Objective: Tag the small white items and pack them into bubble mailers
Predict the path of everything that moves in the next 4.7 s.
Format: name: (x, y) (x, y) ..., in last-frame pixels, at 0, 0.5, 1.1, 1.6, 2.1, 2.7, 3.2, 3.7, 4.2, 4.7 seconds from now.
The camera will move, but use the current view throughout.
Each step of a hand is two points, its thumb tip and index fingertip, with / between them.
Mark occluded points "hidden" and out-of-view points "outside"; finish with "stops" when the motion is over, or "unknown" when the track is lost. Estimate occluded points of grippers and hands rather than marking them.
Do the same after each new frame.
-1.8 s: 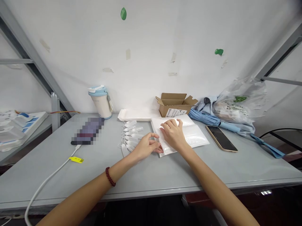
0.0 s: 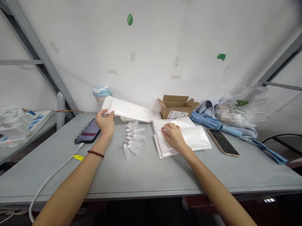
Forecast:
white bubble mailer: (128, 110) (143, 112) (171, 128) (170, 130) (176, 132) (178, 132) stops
small white tag: (133, 124) (133, 124) (133, 124) (133, 124) (133, 124) (132, 124) (132, 124) (146, 126) (152, 131) hidden
left hand: (114, 111)/(108, 109) (124, 114)/(118, 113) (151, 129)/(145, 121) (149, 130)/(150, 128) (153, 136)/(145, 142) (136, 124)/(137, 125) (135, 121)/(137, 121) (148, 126)/(144, 123) (152, 130)/(148, 132) (151, 137)/(154, 144)
right hand: (164, 129)/(161, 131) (163, 128)/(169, 114) (167, 132)/(158, 119) (155, 139)/(153, 123) (152, 144)/(154, 123) (158, 133)/(161, 123) (157, 135)/(160, 123) stops

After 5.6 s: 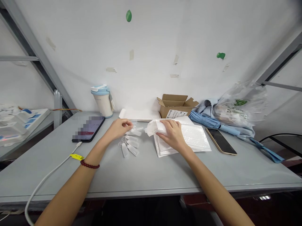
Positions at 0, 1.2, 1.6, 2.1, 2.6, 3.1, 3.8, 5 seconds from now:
white bubble mailer: (176, 133) (177, 133) (177, 133) (176, 134) (176, 135) (176, 135) (174, 135) (164, 128)
small white tag: (138, 129) (142, 124) (144, 123) (150, 128) hidden hidden hidden hidden
left hand: (133, 127)/(133, 129) (137, 122)/(135, 122) (140, 124)/(138, 125) (146, 130)/(145, 132) (149, 132)/(149, 132) (145, 128)/(147, 129) (150, 133)/(149, 131) (152, 131)/(151, 131)
right hand: (157, 131)/(159, 122) (160, 127)/(165, 117) (159, 130)/(163, 119) (157, 132)/(161, 120) (154, 137)/(156, 124) (155, 136)/(157, 124) (156, 137)/(156, 124) (168, 133)/(157, 121)

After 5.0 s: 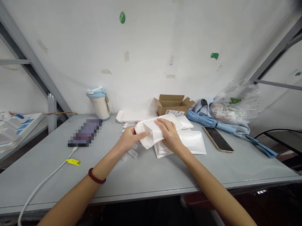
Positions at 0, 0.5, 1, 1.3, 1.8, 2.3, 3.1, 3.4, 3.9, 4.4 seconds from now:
white bubble mailer: (161, 128) (156, 133) (159, 130) (161, 128) (170, 127) (174, 126) (181, 121) stops
left hand: (149, 133)/(148, 132) (147, 134)/(147, 131) (149, 131)/(148, 137) (146, 127)/(144, 137) (145, 127)/(146, 132) (149, 134)/(153, 133) (159, 128)/(158, 128) (153, 127)/(153, 126) (139, 119)/(140, 121) (135, 113)/(136, 114)
right hand: (166, 134)/(154, 122) (155, 136)/(145, 131) (160, 131)/(151, 125) (160, 132)/(152, 129) (158, 133)/(155, 139) (162, 131)/(157, 134) (167, 123)/(164, 117) (164, 126)/(162, 122) stops

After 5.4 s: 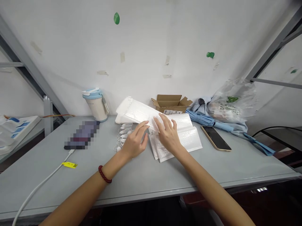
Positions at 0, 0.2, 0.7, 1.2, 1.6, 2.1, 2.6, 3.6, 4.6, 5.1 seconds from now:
white bubble mailer: (143, 114) (142, 116) (146, 121) (166, 131) (168, 132) stops
small white tag: (130, 154) (130, 154) (130, 154) (130, 154) (130, 154) (130, 154) (128, 153) (134, 130) hidden hidden
small white tag: (121, 155) (121, 155) (121, 155) (121, 155) (121, 155) (121, 155) (121, 155) (121, 155) (121, 155) (125, 146)
left hand: (145, 134)/(151, 126) (145, 132)/(149, 124) (125, 120)/(125, 116) (147, 133)/(147, 132) (149, 136)/(148, 139) (139, 136)/(139, 138) (123, 147)/(126, 144) (133, 127)/(132, 128) (121, 147)/(114, 149) (124, 134)/(118, 138)
right hand: (162, 128)/(154, 118) (167, 128)/(156, 118) (167, 129)/(155, 120) (150, 140)/(151, 121) (146, 146)/(150, 123) (152, 137)/(152, 123) stops

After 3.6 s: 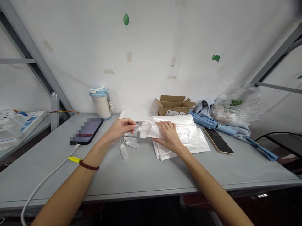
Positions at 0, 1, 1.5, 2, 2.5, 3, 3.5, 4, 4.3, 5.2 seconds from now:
small white tag: (124, 152) (125, 152) (130, 143) (139, 133) (137, 128) (145, 131) hidden hidden hidden hidden
left hand: (137, 126)/(136, 127) (124, 144)/(117, 146) (128, 132)/(122, 136) (134, 123)/(133, 126) (137, 124)/(137, 126) (143, 130)/(144, 130) (148, 141)/(150, 147) (149, 139)/(152, 142) (149, 137)/(152, 137) (151, 136)/(147, 143)
right hand: (153, 137)/(155, 124) (153, 136)/(155, 124) (153, 136)/(155, 124) (153, 137)/(155, 124) (153, 136)/(155, 124) (153, 137)/(155, 125) (153, 143)/(151, 134) (153, 142)/(152, 132) (153, 139)/(153, 130) (155, 137)/(154, 129)

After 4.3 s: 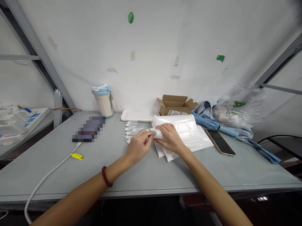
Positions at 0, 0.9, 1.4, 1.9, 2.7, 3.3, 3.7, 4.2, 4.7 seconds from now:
small white tag: hidden hidden (135, 144) (139, 128) (152, 134) hidden hidden hidden hidden
left hand: (151, 136)/(154, 137) (153, 136)/(149, 142) (134, 143)/(138, 142) (137, 131)/(139, 126) (155, 139)/(152, 135) (154, 137)/(154, 134) (153, 139)/(157, 140) (150, 134)/(147, 130) (153, 135)/(150, 142)

